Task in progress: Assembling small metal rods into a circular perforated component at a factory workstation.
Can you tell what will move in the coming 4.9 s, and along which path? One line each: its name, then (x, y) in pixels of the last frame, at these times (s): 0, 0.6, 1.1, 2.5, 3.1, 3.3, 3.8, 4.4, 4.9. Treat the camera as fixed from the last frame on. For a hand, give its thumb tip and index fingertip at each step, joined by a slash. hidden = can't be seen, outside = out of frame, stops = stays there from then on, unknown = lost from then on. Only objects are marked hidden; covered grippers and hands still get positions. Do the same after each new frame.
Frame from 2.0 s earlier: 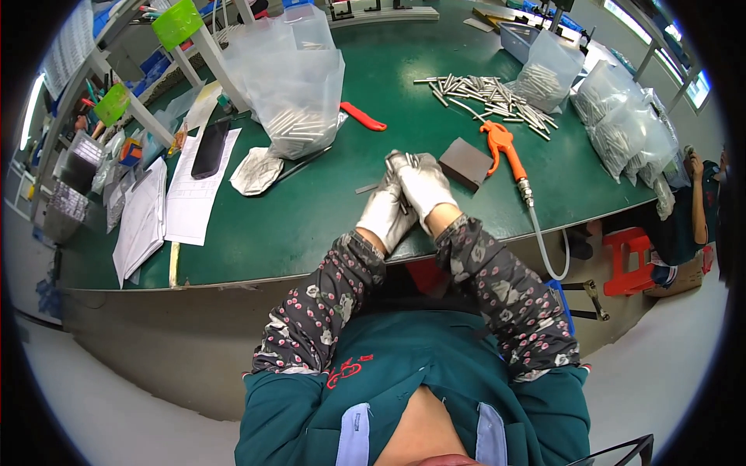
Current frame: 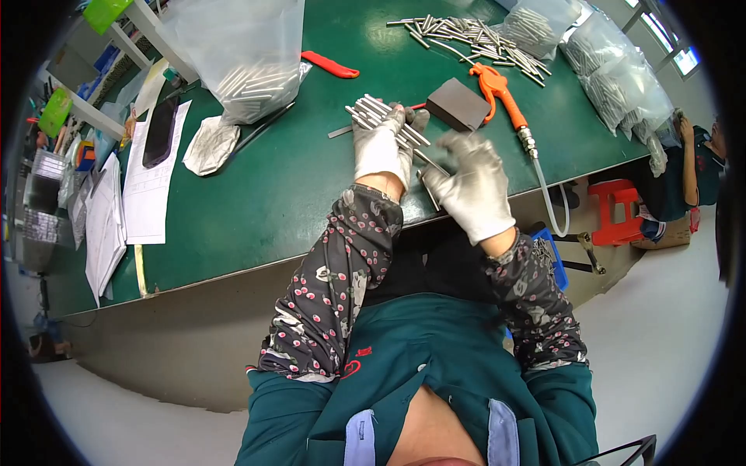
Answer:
bundle of small metal rods: (382, 121) (398, 108) (400, 132) (415, 139) (413, 136) (407, 142) hidden hidden hidden
left hand: (396, 108)/(380, 98) (420, 119)/(398, 97) (432, 160)/(408, 122) (429, 158)/(411, 122) (424, 150)/(407, 106) (431, 153)/(410, 109) (433, 159)/(424, 121) (443, 153)/(426, 109) (444, 152)/(434, 120)
right hand: (430, 169)/(443, 150) (445, 167)/(451, 165) (423, 134)/(419, 135) (428, 140)/(414, 120) (412, 134)/(410, 115) (387, 144)/(386, 87) (381, 173)/(372, 104) (393, 168)/(396, 97) (394, 166)/(393, 98)

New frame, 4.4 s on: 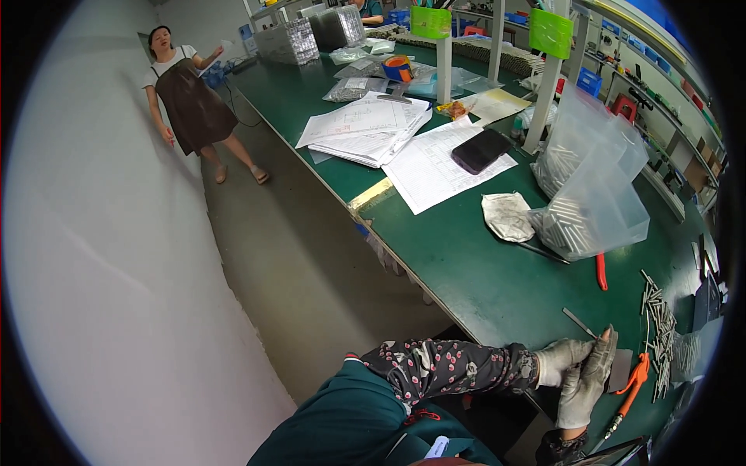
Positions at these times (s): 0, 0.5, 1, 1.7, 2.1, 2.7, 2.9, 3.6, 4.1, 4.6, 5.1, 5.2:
bundle of small metal rods: hidden hidden hidden (581, 375) (588, 392) (592, 393) (592, 394) (577, 374) (568, 358) (575, 376) (577, 400) (576, 401)
left hand: (583, 382)/(605, 350) (585, 383)/(601, 360) (584, 384)/(598, 357) (573, 383)/(584, 366) (576, 396)/(585, 380) (580, 394)/(589, 381) (582, 396)/(590, 381) (572, 382)/(585, 365) (565, 378)/(579, 359) (571, 383)/(584, 367) (570, 396)/(580, 381) (569, 398)/(579, 382)
right hand: (571, 367)/(609, 331) (573, 367)/(608, 331) (578, 367)/(612, 335) (579, 390)/(585, 383) (584, 408)/(595, 398) (591, 406)/(599, 398) (591, 406)/(599, 398) (578, 383)/(584, 378) (571, 379)/(576, 370) (578, 392)/(578, 387) (580, 413)/(582, 405) (582, 414)/(583, 405)

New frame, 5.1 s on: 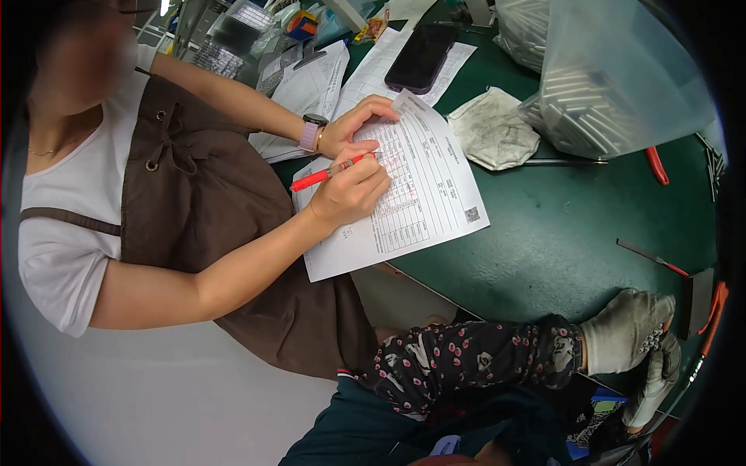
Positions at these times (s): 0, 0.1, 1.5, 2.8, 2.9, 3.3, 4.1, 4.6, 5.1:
bundle of small metal rods: (653, 340) (653, 341) (650, 340) (647, 335) (647, 336) (635, 309) (633, 304) (624, 295) (609, 261)
left hand: (643, 342)/(653, 321) (642, 345)/(653, 320) (640, 346)/(653, 317) (643, 343)/(654, 321) (643, 343)/(655, 322) (632, 336)/(658, 290) (636, 332)/(676, 264) (626, 310)/(672, 241) (609, 289)/(636, 249)
right hand: (657, 354)/(660, 338) (660, 354)/(662, 337) (655, 355)/(655, 339) (652, 351)/(653, 343) (652, 352)/(653, 341) (645, 329)/(659, 304) (669, 296)/(638, 278) (648, 262)/(634, 234) (633, 246)/(602, 229)

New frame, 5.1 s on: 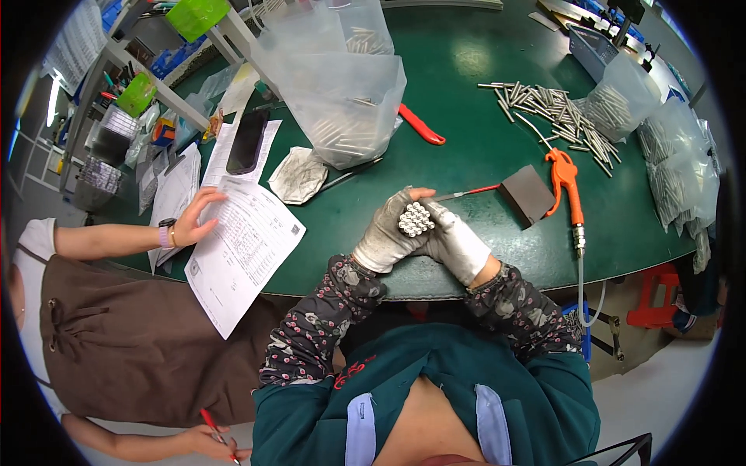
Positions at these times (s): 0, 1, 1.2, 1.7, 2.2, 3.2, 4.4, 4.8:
bundle of small metal rods: (415, 219) (410, 205) (413, 203) (415, 204) (413, 208) (409, 203) (408, 202) (416, 207)
dark gray sanding block: (527, 196) (520, 189) (508, 183) (474, 161) (474, 156) (516, 178) stops
thin file with red handle: (457, 195) (457, 195) (457, 195) (457, 195) (457, 195) (448, 197) (438, 223) (440, 193)
left hand: (433, 238)/(432, 199) (425, 226)/(415, 190) (427, 224)/(415, 186) (431, 231)/(426, 190) (426, 237)/(425, 204) (424, 223)/(414, 189) (424, 218)/(412, 194) (421, 220)/(419, 196)
right hand: (426, 198)/(400, 201) (509, 217)/(535, 176) (503, 212)/(517, 170) (470, 189)/(471, 159) (476, 178)/(480, 150) (460, 205)/(456, 197) (443, 242)/(436, 212) (443, 207)/(438, 185)

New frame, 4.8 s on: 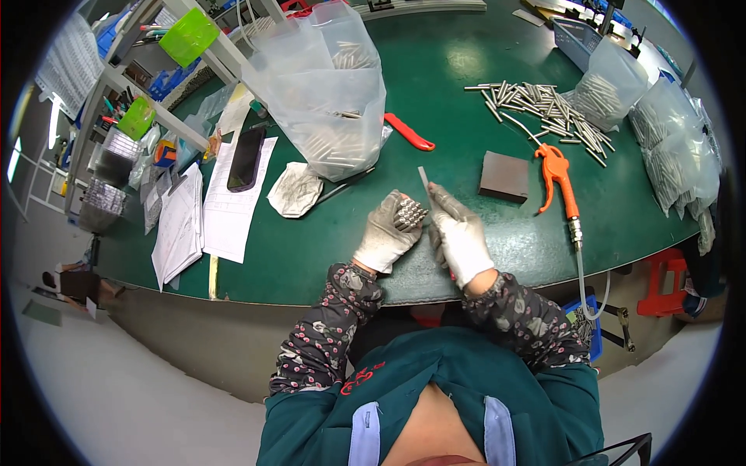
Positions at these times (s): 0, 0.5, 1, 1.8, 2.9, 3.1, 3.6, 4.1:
dark gray sanding block: (505, 176) (505, 176) (505, 176) (505, 176) (505, 176) (505, 176) (474, 188) (435, 202)
thin file with red handle: (430, 198) (429, 196) (434, 201) (432, 206) (457, 201) stops
left hand: (415, 226)/(411, 203) (413, 226)/(405, 203) (415, 220)/(403, 201) (415, 220)/(403, 200) (419, 230)/(407, 203) (419, 226)/(412, 200) (423, 227)/(412, 177) (425, 227)/(412, 172)
right hand: (433, 211)/(428, 190) (430, 211)/(424, 189) (436, 217)/(429, 195) (432, 222)/(427, 200) (413, 229)/(407, 203) (413, 227)/(407, 201) (473, 196)/(475, 160) (442, 213)/(443, 178)

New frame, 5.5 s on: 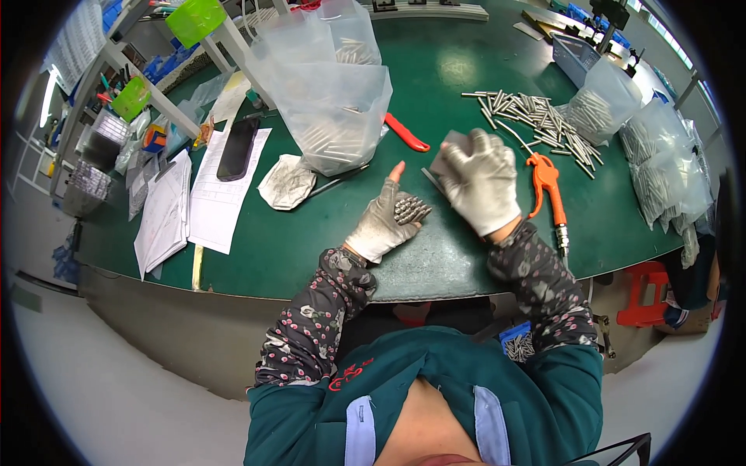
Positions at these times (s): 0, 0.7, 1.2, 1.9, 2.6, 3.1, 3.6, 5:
bundle of small metal rods: (410, 210) (410, 212) (406, 213) (401, 214) (394, 216) (396, 212) stops
dark gray sanding block: (455, 157) (447, 166) (468, 164) (485, 189) stops
left hand: (417, 230)/(398, 164) (422, 230)/(398, 163) (417, 235)/(400, 168) (417, 239)/(401, 169) (418, 239)/(383, 167) stops
right hand: (428, 186)/(434, 163) (425, 192)/(432, 174) (439, 191)/(444, 171) (424, 240)/(429, 201) (402, 229)/(401, 205) (404, 227)/(406, 203) (407, 224)/(410, 201) (506, 191)/(509, 182)

